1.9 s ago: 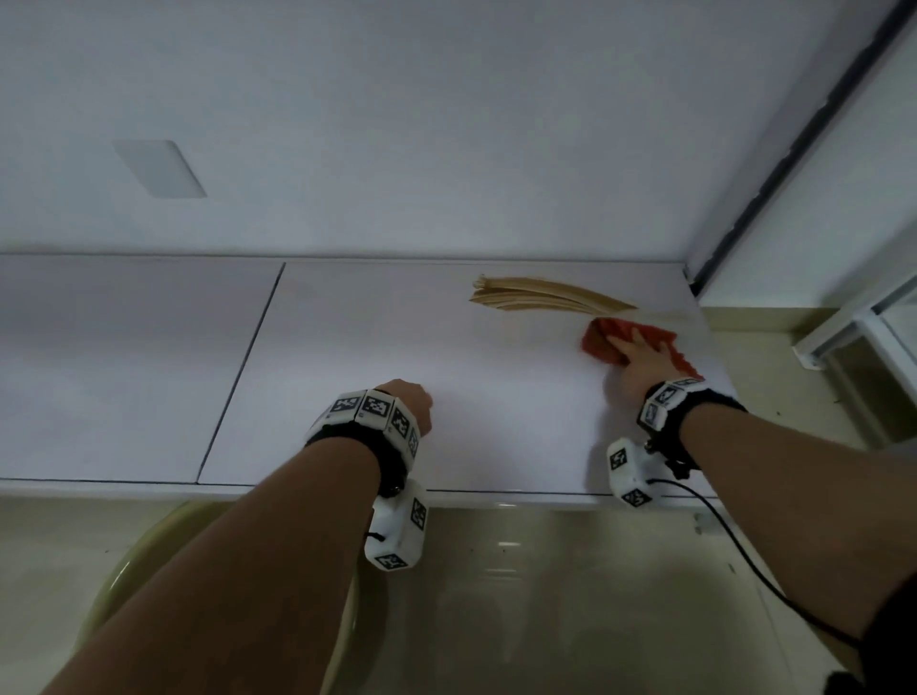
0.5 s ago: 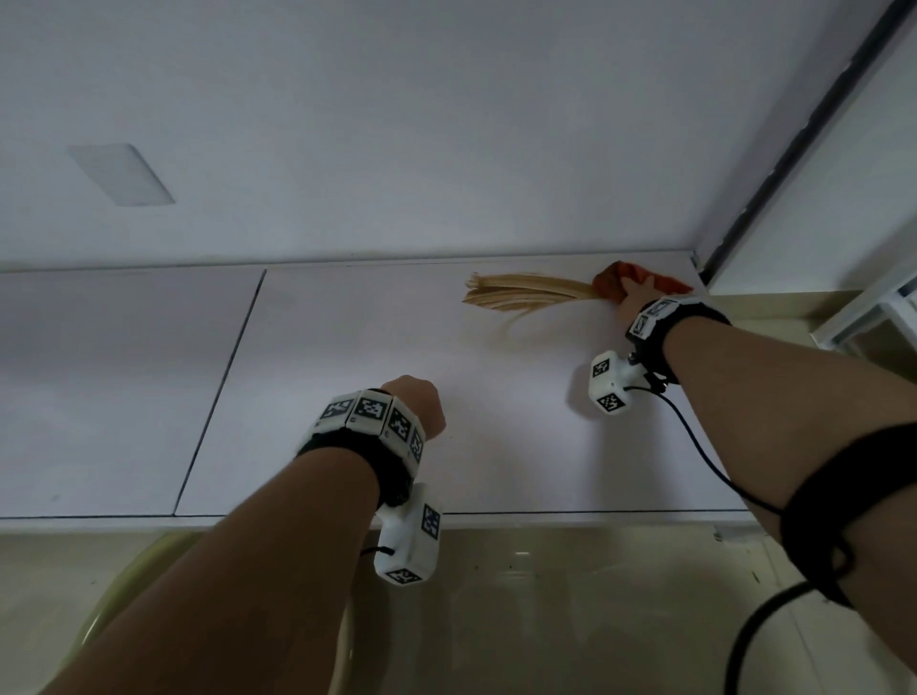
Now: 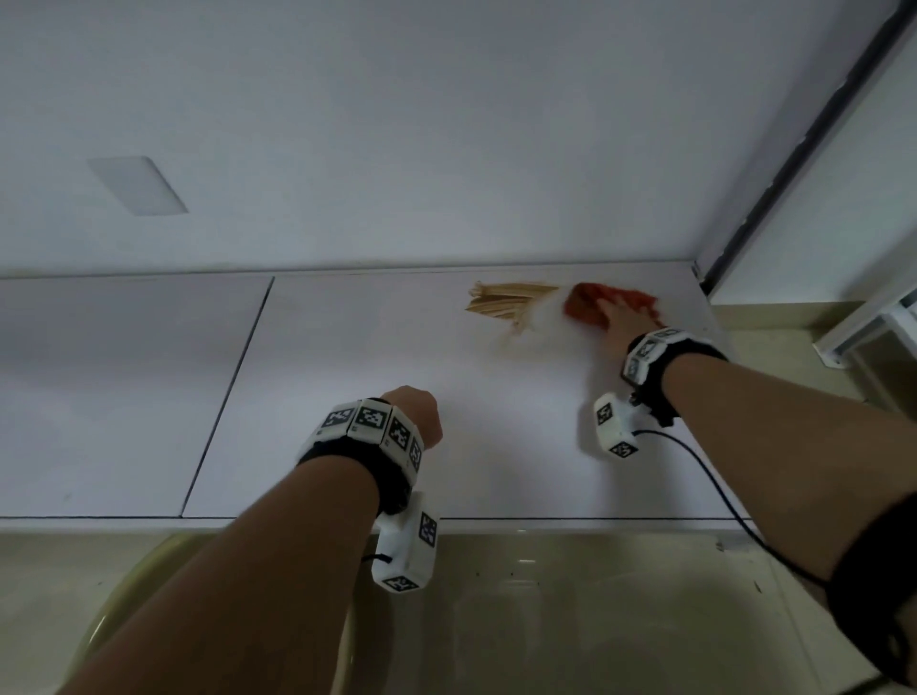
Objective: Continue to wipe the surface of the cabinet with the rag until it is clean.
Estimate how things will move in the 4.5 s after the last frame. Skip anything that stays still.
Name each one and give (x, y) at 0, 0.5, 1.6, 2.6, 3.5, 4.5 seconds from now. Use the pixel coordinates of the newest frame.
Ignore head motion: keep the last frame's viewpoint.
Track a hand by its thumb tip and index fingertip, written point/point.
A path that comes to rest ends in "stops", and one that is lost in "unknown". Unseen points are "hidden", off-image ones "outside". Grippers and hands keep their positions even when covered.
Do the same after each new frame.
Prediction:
red rag: (608, 304) (546, 319) (546, 340) (500, 321) (548, 318) (585, 310)
left hand: (422, 420)/(416, 431) (423, 411)/(417, 431) (393, 425)/(422, 404) (363, 402)/(365, 404) (363, 405)/(367, 407) (373, 393)/(372, 408)
right hand: (599, 327)/(595, 297) (536, 352)/(521, 314) (559, 370)/(522, 339) (488, 334)/(499, 306) (551, 345)/(533, 310) (578, 334)/(576, 305)

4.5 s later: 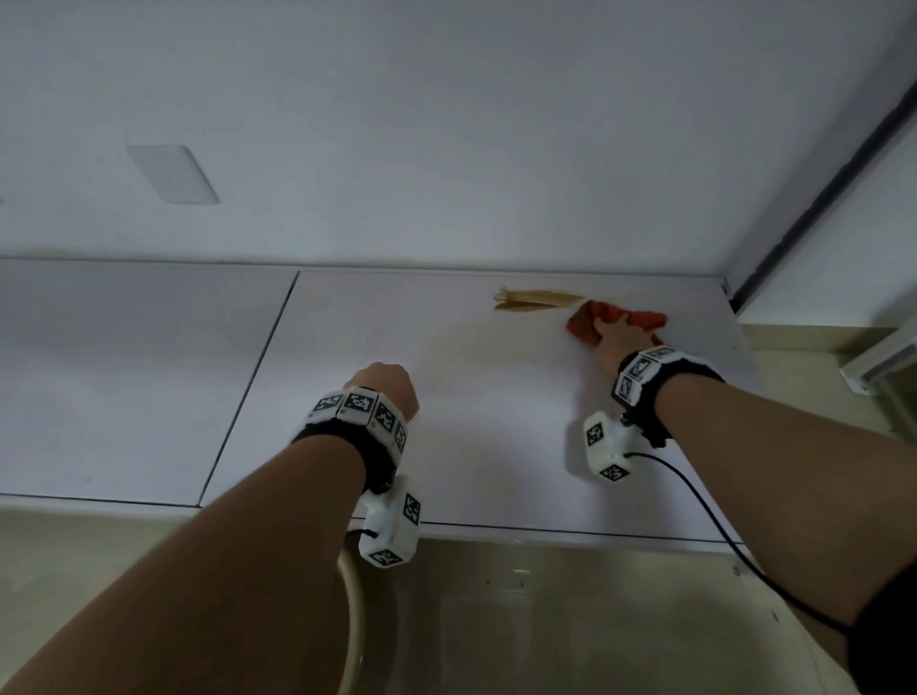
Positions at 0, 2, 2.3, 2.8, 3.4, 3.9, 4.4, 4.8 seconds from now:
red rag: (610, 321) (512, 281) (503, 284) (505, 289) (491, 300) (568, 306) (508, 334) (646, 315)
left hand: (394, 393)/(392, 408) (396, 386)/(393, 393) (398, 384)/(398, 392) (395, 392)/(394, 401) (402, 383)/(398, 389) (397, 393)/(392, 399) (396, 397)/(389, 403) (402, 397)/(399, 405)
right hand: (602, 346)/(600, 315) (499, 297)/(507, 271) (487, 287)/(515, 283) (468, 305)/(491, 298) (463, 331)/(457, 312) (541, 329)/(531, 309) (496, 373)/(473, 347) (615, 336)/(609, 311)

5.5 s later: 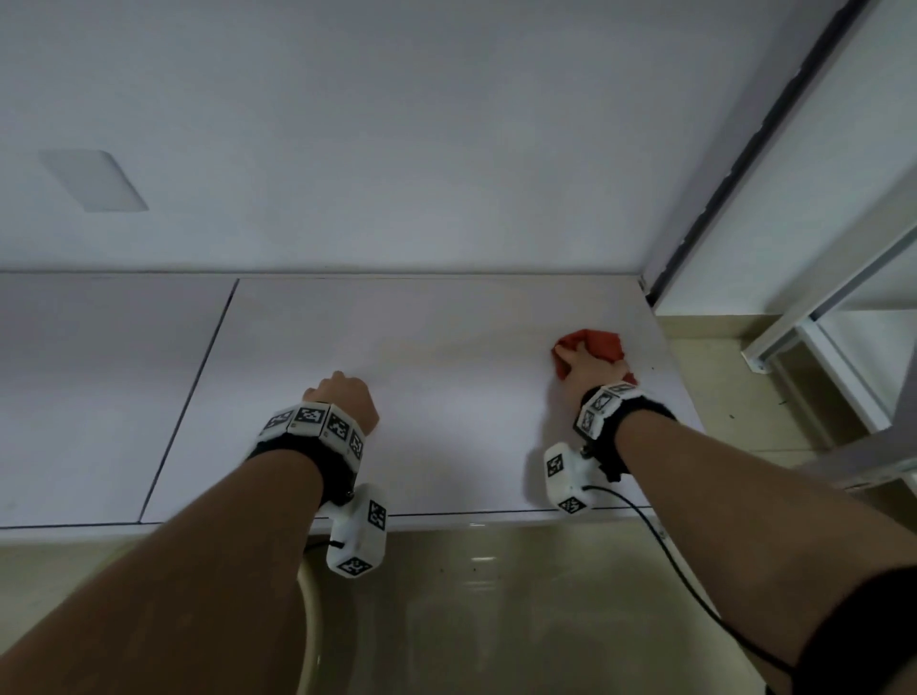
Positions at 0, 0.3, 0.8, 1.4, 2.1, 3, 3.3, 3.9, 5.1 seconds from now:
red rag: (590, 353) (460, 362) (512, 321) (393, 384) (634, 354) (417, 390) (393, 395) (285, 424) (174, 673)
left hand: (356, 401)/(350, 398) (320, 416)/(323, 404) (291, 427)/(296, 423) (287, 425)/(297, 419) (362, 411)/(369, 407) (131, 471)/(158, 431) (98, 500)/(128, 475) (78, 454)/(122, 429) outside
right hand: (565, 379)/(552, 346) (453, 403)/(431, 363) (485, 340)/(484, 316) (390, 415)/(349, 402) (609, 383)/(611, 346) (391, 423)/(395, 376) (344, 432)/(355, 394) (226, 457)/(210, 420) outside

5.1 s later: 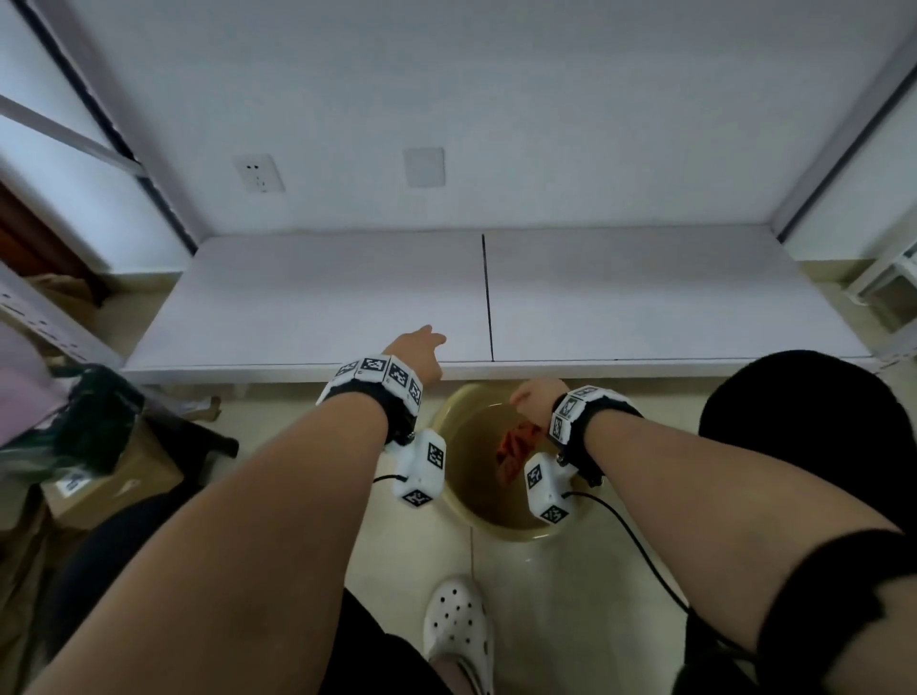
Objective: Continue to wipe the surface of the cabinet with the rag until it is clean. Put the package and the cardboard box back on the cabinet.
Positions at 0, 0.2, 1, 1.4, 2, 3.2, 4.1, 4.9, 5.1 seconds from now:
red rag: (517, 450) (509, 469) stops
pink box with label: (20, 384) (20, 384) (20, 384) (20, 384) (18, 361) (368, 306) (487, 279) (517, 280) (523, 275)
left hand: (425, 361)/(442, 331) (381, 352)/(405, 317) (187, 365)/(200, 325) outside outside (335, 332)/(311, 266) (402, 293)/(395, 276) (404, 286)/(397, 264) (347, 287)/(341, 263)
right hand: (524, 406)/(508, 409) (493, 408)/(485, 404) (354, 352)/(334, 359) (208, 333)/(191, 345) outside (364, 249)/(366, 271) (485, 239)/(501, 281) (524, 242)/(555, 244) (465, 232)/(491, 229)

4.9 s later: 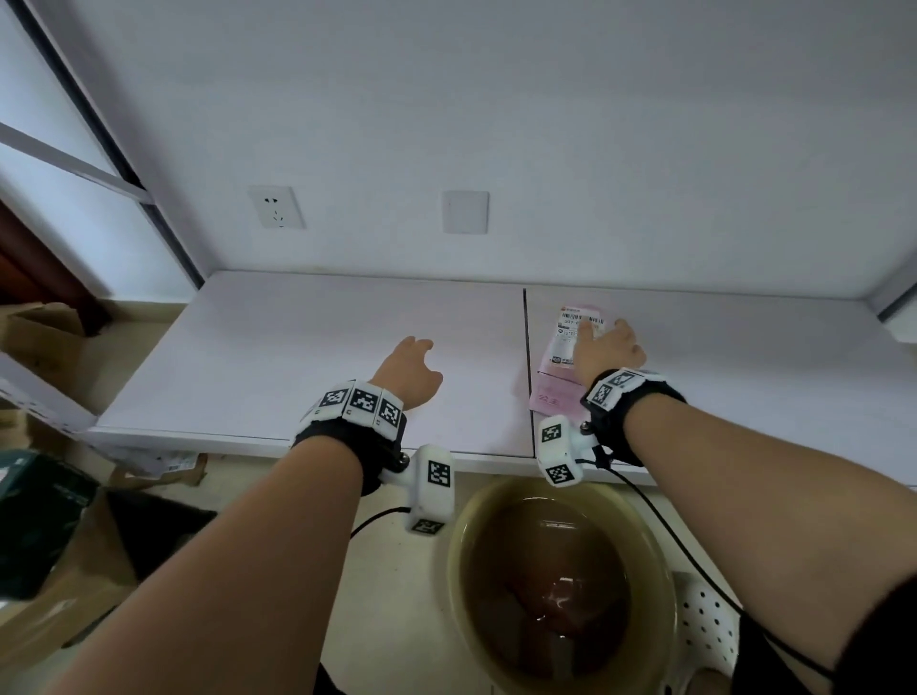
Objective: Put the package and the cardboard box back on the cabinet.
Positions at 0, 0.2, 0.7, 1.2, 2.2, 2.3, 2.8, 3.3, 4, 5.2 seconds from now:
pink box with label: (569, 358) (578, 352) (578, 352) (578, 352) (578, 352) (578, 352) (578, 352) (578, 352) (592, 362) (527, 416)
dark green package: (36, 519) (36, 519) outside outside (92, 457) (149, 435) (443, 367) (479, 363) (496, 361) (528, 357)
left hand: (435, 370)/(428, 337) (363, 371)/(359, 336) outside outside outside outside (276, 380)/(266, 340) (384, 377)/(375, 346) (494, 396)/(487, 363) (132, 497)/(111, 451)
right hand: (587, 321)/(623, 323) (518, 307)/(548, 303) (193, 355)/(231, 337) outside/(7, 437) (41, 432)/(98, 448) (131, 410)/(144, 442) (443, 358)/(469, 388) (515, 350)/(496, 375) (602, 402)/(585, 359) (339, 398)/(309, 370)

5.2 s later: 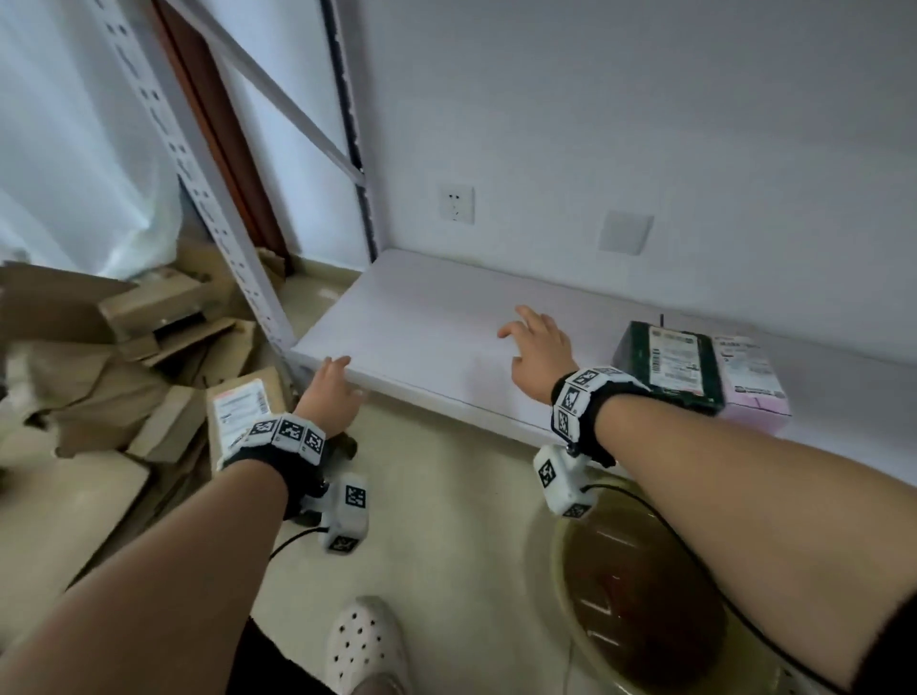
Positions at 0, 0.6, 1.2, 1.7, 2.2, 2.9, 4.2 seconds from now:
pink box with label: (749, 381) (749, 381) (749, 381) (749, 381) (749, 381) (802, 364) (761, 343)
brown cardboard box with label: (246, 416) (260, 430) (265, 424) (311, 391) (494, 346) (577, 366) (576, 330)
left hand: (357, 395)/(345, 360) (213, 461)/(213, 473) (230, 436)/(225, 439) (265, 379)/(259, 385) (465, 327)/(453, 336) (571, 369)/(555, 357) (573, 354)/(567, 330)
right hand: (522, 360)/(500, 333) (310, 415)/(316, 393) (291, 437)/(298, 430) (340, 400)/(346, 392) (564, 362)/(552, 355) (750, 393)/(744, 368) (723, 383)/(738, 365)

